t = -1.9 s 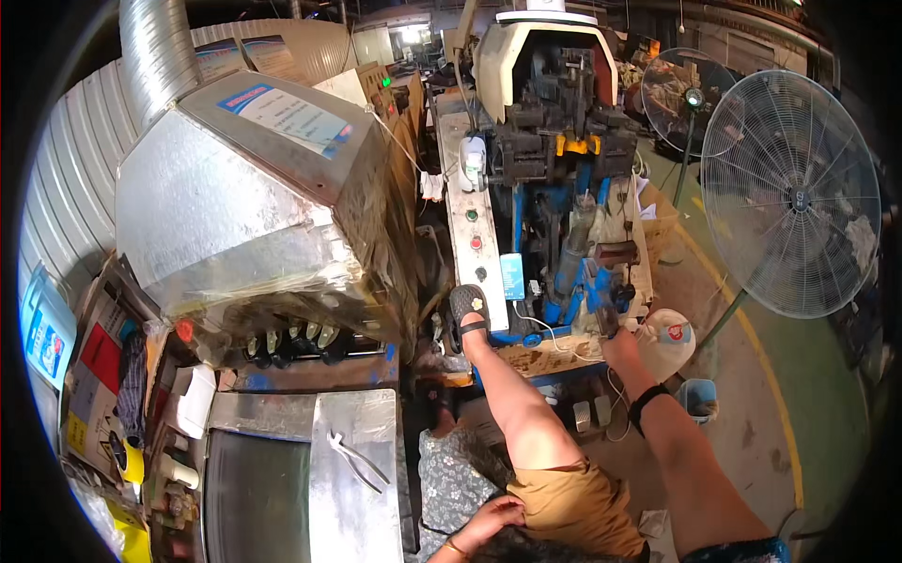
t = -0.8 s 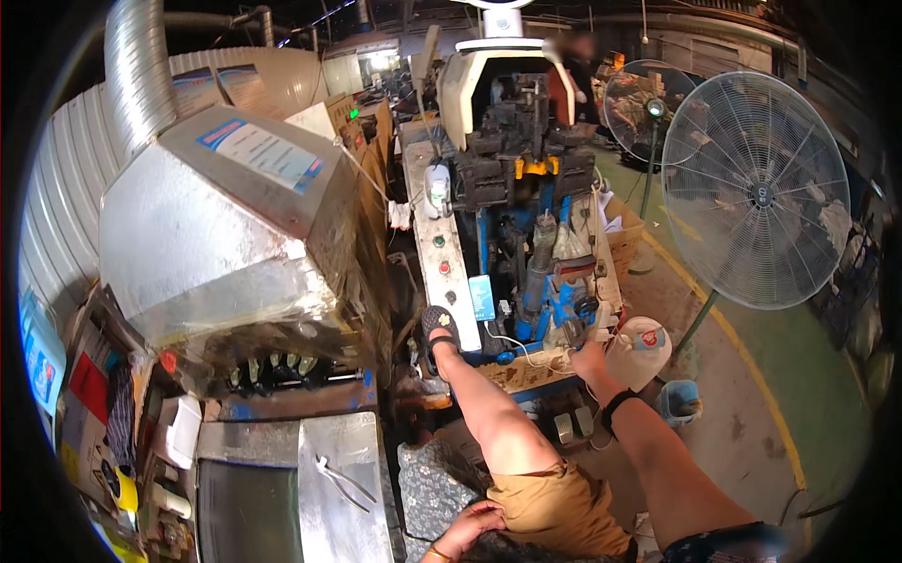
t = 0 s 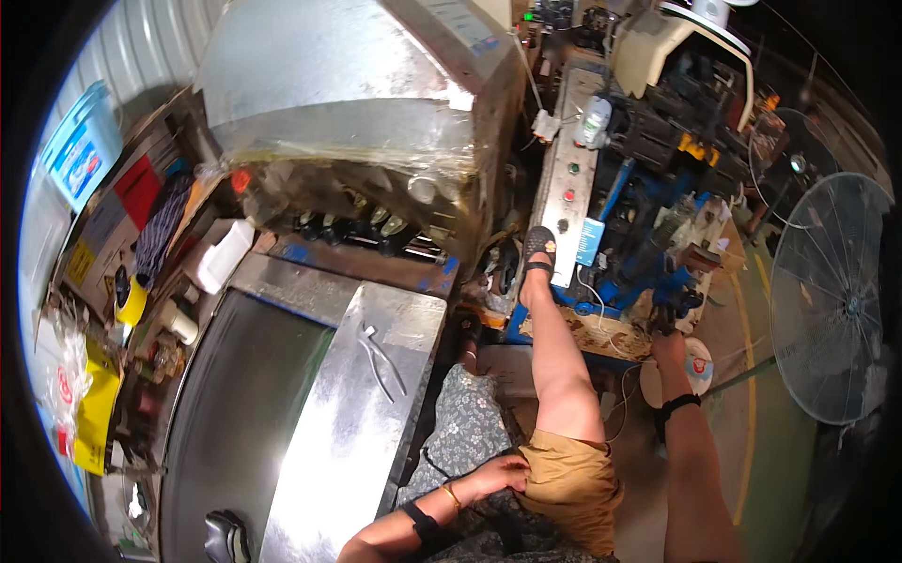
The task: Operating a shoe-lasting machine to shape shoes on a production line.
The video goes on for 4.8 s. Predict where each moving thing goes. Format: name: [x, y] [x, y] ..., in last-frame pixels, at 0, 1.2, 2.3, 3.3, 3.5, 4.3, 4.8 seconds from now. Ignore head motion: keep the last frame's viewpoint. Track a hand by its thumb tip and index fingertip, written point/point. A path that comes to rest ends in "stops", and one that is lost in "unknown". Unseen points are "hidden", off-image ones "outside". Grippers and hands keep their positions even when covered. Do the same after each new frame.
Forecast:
left hand: [530, 474]/[533, 472] [522, 479]/[525, 482] [521, 482]/[529, 475] [527, 479]/[534, 472] [529, 474]/[535, 468] [512, 464]/[519, 460] [495, 451]/[497, 447]

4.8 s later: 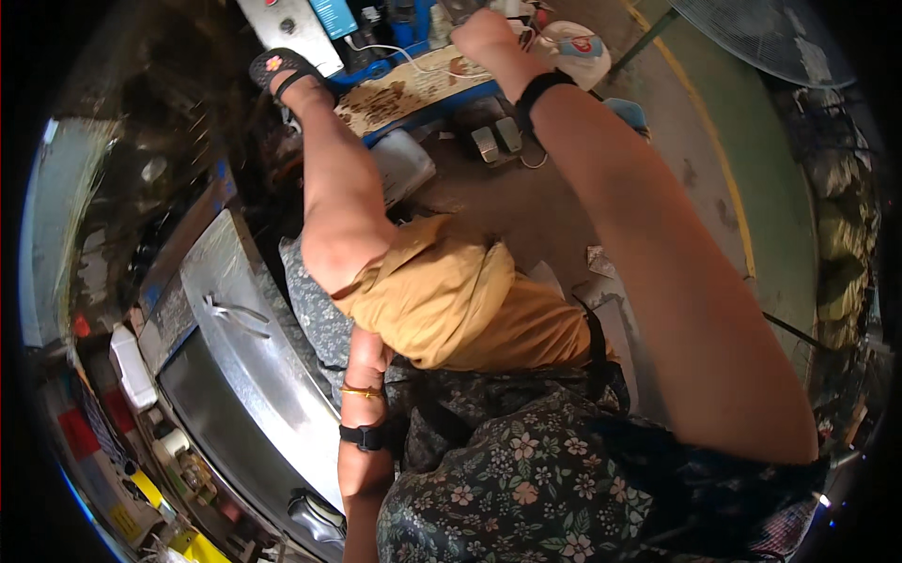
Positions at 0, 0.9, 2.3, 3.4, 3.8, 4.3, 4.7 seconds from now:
black leather shoe on a last: [318, 518] [318, 518] [305, 496] [334, 426] [312, 350] [320, 341] [302, 344]
left hand: [383, 296]/[390, 282] [366, 290]/[381, 276] [345, 503]/[331, 517] [314, 340]/[230, 311] [286, 296]/[249, 276] [289, 293]/[270, 279] [252, 324]/[268, 298]
right hand: [455, 32]/[467, 31] [466, 37]/[473, 36] [284, 61]/[280, 53] [268, 361]/[248, 324] [324, 305]/[330, 294] [316, 299]/[339, 286] [318, 315]/[327, 272]

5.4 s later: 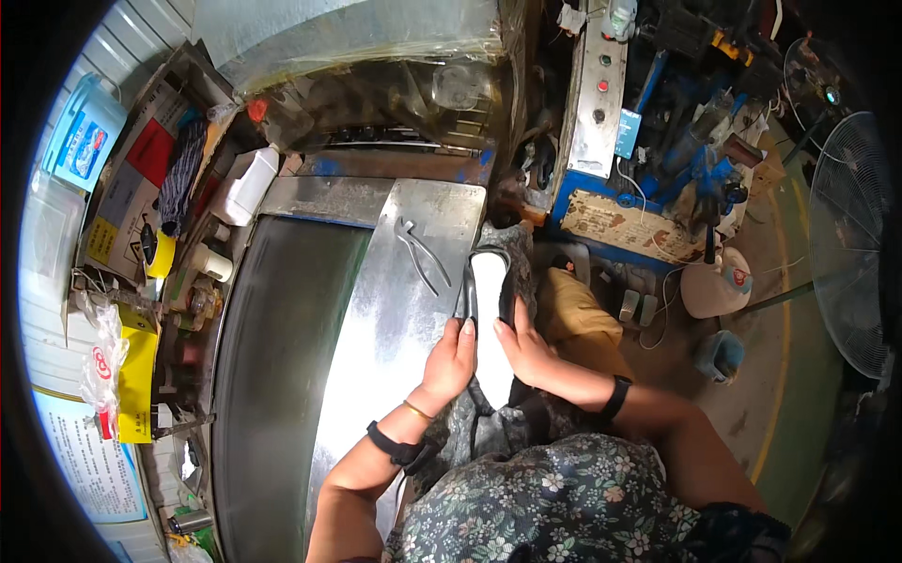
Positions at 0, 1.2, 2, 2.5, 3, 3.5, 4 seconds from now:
black leather shoe on a last: [490, 324] [680, 131] [753, 88] [742, 62] hidden hidden hidden
black leather shoe on a last: hidden hidden hidden hidden hidden outside [309, 534]
left hand: [468, 327]/[465, 326] [506, 355]/[509, 332] [504, 345]/[499, 330] [453, 336]/[450, 325] [317, 469]/[297, 476] [337, 441]/[307, 436] [330, 520]/[318, 527]
right hand: [500, 328]/[521, 295] [676, 211]/[682, 145] [718, 125]/[734, 93] [723, 91]/[730, 67] [668, 130]/[668, 120] [564, 283]/[554, 271] [574, 281]/[564, 271]

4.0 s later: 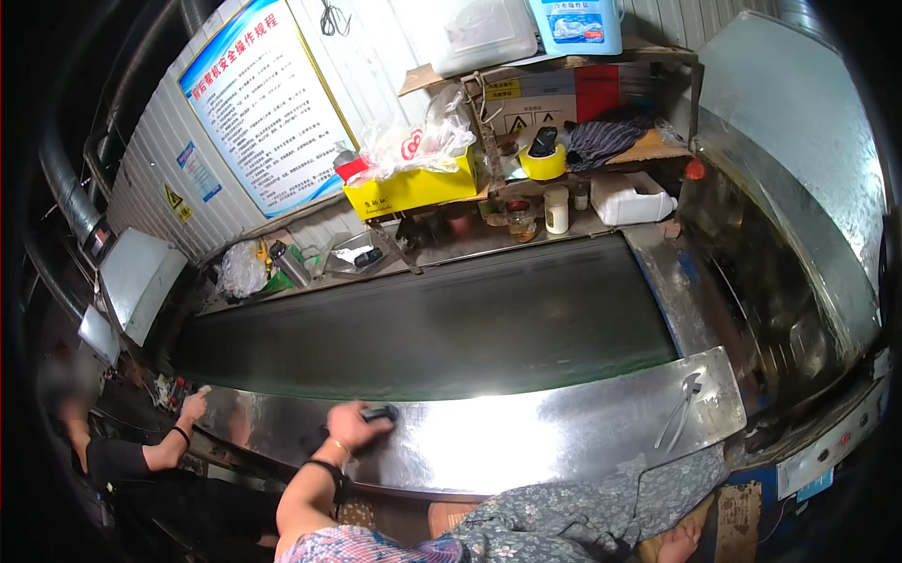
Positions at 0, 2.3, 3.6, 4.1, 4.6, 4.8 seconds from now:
black leather shoe on a last: [369, 418] [695, 531] [678, 518] [675, 527] [672, 508] [669, 517]
left hand: [387, 426]/[369, 413] [691, 493]/[713, 461] [683, 491]/[694, 465] [689, 484]/[702, 467] [669, 483]/[660, 468] [669, 477]/[669, 467]
right hand: [686, 529]/[691, 517] [703, 482]/[719, 465] [666, 513]/[668, 518] [666, 522]/[676, 512] [671, 500]/[691, 493] [665, 514]/[674, 510]

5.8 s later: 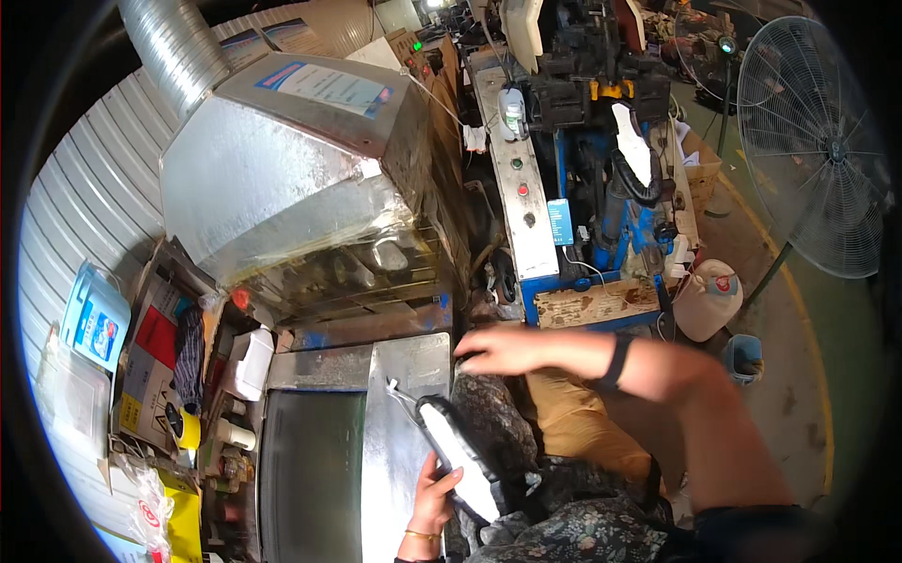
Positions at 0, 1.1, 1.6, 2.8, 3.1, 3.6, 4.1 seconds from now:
black leather shoe on a last: [633, 151] [483, 425] [465, 381] [393, 304] stops
black leather shoe on a last: [458, 457] [386, 489] [384, 465] [640, 126] [640, 136] [630, 117] hidden
left hand: [459, 474]/[443, 449] [425, 390]/[457, 374] [410, 486]/[371, 470] [493, 467]/[495, 456] [493, 460]/[497, 455] [490, 458]/[495, 453] outside
right hand: [467, 365]/[460, 354] [553, 461]/[531, 362] [492, 370]/[483, 360] [659, 170]/[642, 127] [644, 185]/[637, 149] [635, 161]/[629, 135] unknown

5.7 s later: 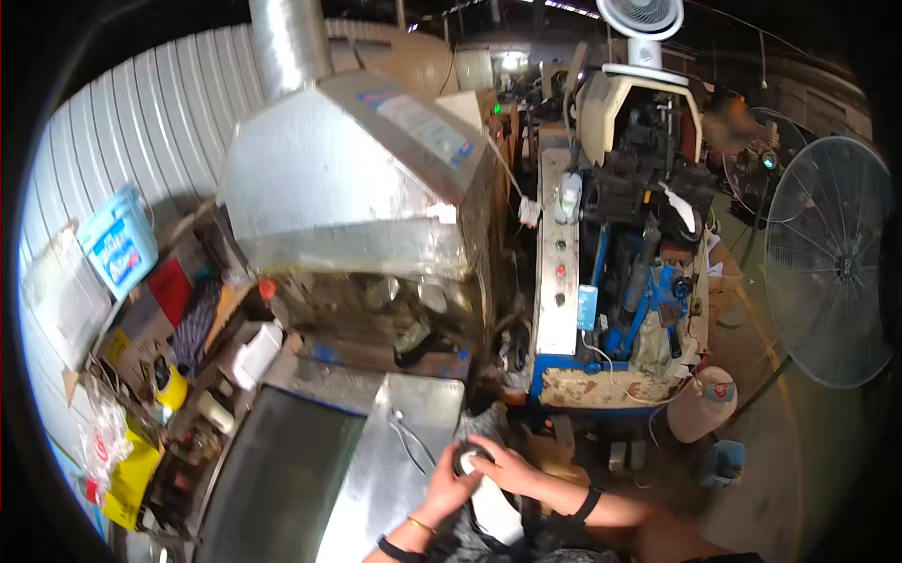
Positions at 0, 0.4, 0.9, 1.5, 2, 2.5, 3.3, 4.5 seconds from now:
black leather shoe on a last: [676, 214] [676, 214] [676, 214] [676, 214] [676, 214] [676, 214] [484, 475] [372, 348]
black leather shoe on a last: [488, 500] [491, 505] [489, 498] [463, 493] [471, 494] [377, 487] [380, 472] [384, 494]
left hand: [484, 472]/[460, 445] [474, 474]/[463, 454] [480, 467]/[470, 448] [450, 456]/[438, 476] [465, 516]/[444, 514] [397, 540]/[373, 513] [406, 436]/[476, 466] [399, 504]/[373, 462]
right hand: [475, 467]/[474, 448] [506, 472]/[497, 495] [497, 491]/[501, 476] [465, 488]/[485, 464] [477, 497]/[495, 468] [596, 326]/[593, 327] [554, 488]/[541, 473] [532, 477]/[528, 472]

